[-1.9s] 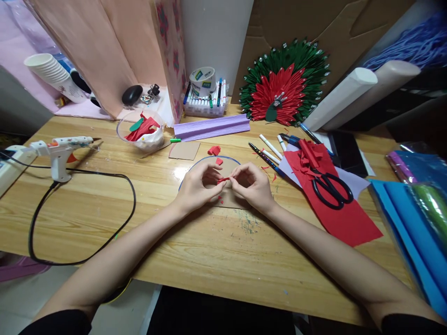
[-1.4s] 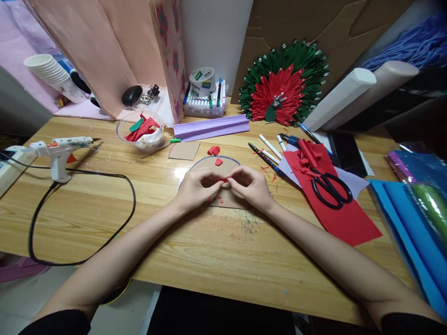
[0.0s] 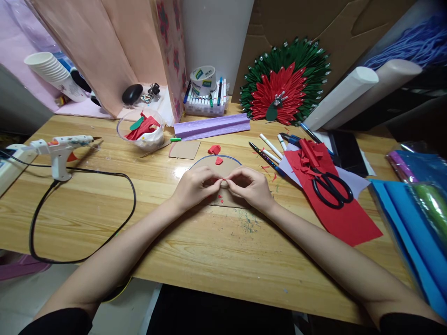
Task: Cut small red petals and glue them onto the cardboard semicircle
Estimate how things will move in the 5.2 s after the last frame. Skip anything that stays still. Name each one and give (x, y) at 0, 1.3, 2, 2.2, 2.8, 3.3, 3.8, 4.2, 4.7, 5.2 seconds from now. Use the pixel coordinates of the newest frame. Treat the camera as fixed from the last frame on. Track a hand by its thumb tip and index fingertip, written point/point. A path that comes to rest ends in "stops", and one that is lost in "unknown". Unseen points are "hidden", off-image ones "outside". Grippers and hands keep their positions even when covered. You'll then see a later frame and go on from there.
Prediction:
left hand: (220, 182)/(222, 183) (215, 176)/(215, 176) (227, 183)/(223, 186) (226, 182)/(224, 185) (226, 181)/(222, 187) (225, 185)/(223, 184) (221, 180)/(222, 182) (221, 176)/(220, 181) (224, 181)/(226, 178) (225, 180)/(224, 175)

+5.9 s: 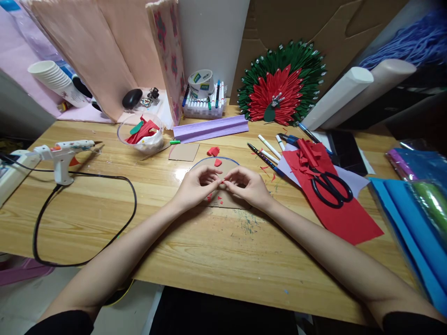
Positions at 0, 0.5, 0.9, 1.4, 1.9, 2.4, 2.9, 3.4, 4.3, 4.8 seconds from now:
left hand: (224, 182)/(222, 174) (221, 179)/(219, 173) (223, 182)/(221, 173) (225, 184)/(220, 170) (224, 187)/(221, 170) (224, 186)/(224, 173) (223, 188)/(225, 177) (222, 188)/(224, 176) (223, 176)/(219, 183) (223, 176)/(220, 184)

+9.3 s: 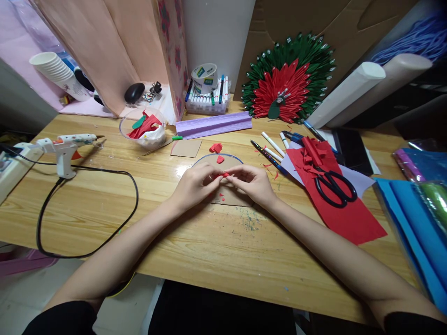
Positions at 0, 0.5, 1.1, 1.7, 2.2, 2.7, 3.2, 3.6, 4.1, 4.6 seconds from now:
left hand: (223, 179)/(225, 176) (222, 179)/(224, 176) (224, 174)/(220, 166) (224, 172)/(219, 167) (222, 172)/(218, 169) (222, 172)/(218, 166) (224, 179)/(225, 175) stops

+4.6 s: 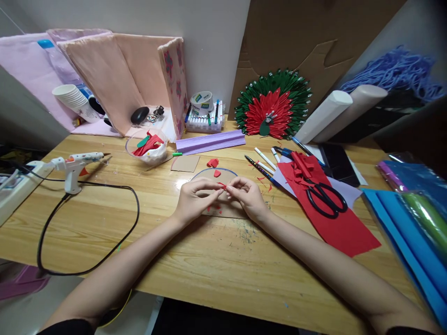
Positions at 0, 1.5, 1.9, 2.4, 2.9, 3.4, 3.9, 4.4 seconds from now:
left hand: (220, 192)/(224, 189) (223, 191)/(222, 186) (220, 188)/(220, 186) (221, 188)/(220, 187) (220, 188)/(220, 186) (218, 187)/(219, 188) (218, 187)/(221, 190) (215, 183)/(217, 181)
right hand: (227, 189)/(229, 188) (226, 191)/(224, 188) (223, 188)/(222, 187) (223, 188)/(222, 187) (223, 188)/(223, 187) (223, 188)/(222, 188) (288, 95)/(298, 76) (296, 76)/(297, 74)

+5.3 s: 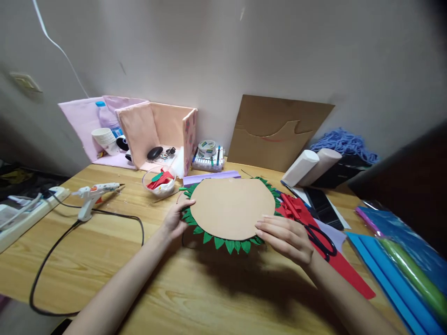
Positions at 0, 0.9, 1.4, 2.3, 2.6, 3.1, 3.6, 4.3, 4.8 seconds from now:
red and green paper peacock: (233, 212) (223, 199) (223, 199) (261, 189) (247, 203) (251, 206) (253, 206) (258, 206) (254, 245)
left hand: (196, 202)/(198, 194) (197, 201)/(195, 192) (203, 214)/(204, 205) (258, 197)/(253, 201) (257, 192)/(245, 200) (260, 198)/(250, 205) (269, 230)/(266, 207) (263, 213)/(269, 215) (261, 205)/(264, 208)
right hand: (269, 240)/(254, 239) (267, 229)/(253, 226) (257, 184)/(256, 176) (271, 196)/(261, 198) (272, 203)/(262, 208) (271, 213)/(268, 219) (280, 209)/(274, 214) (284, 209)/(276, 220) (290, 216)/(276, 217)

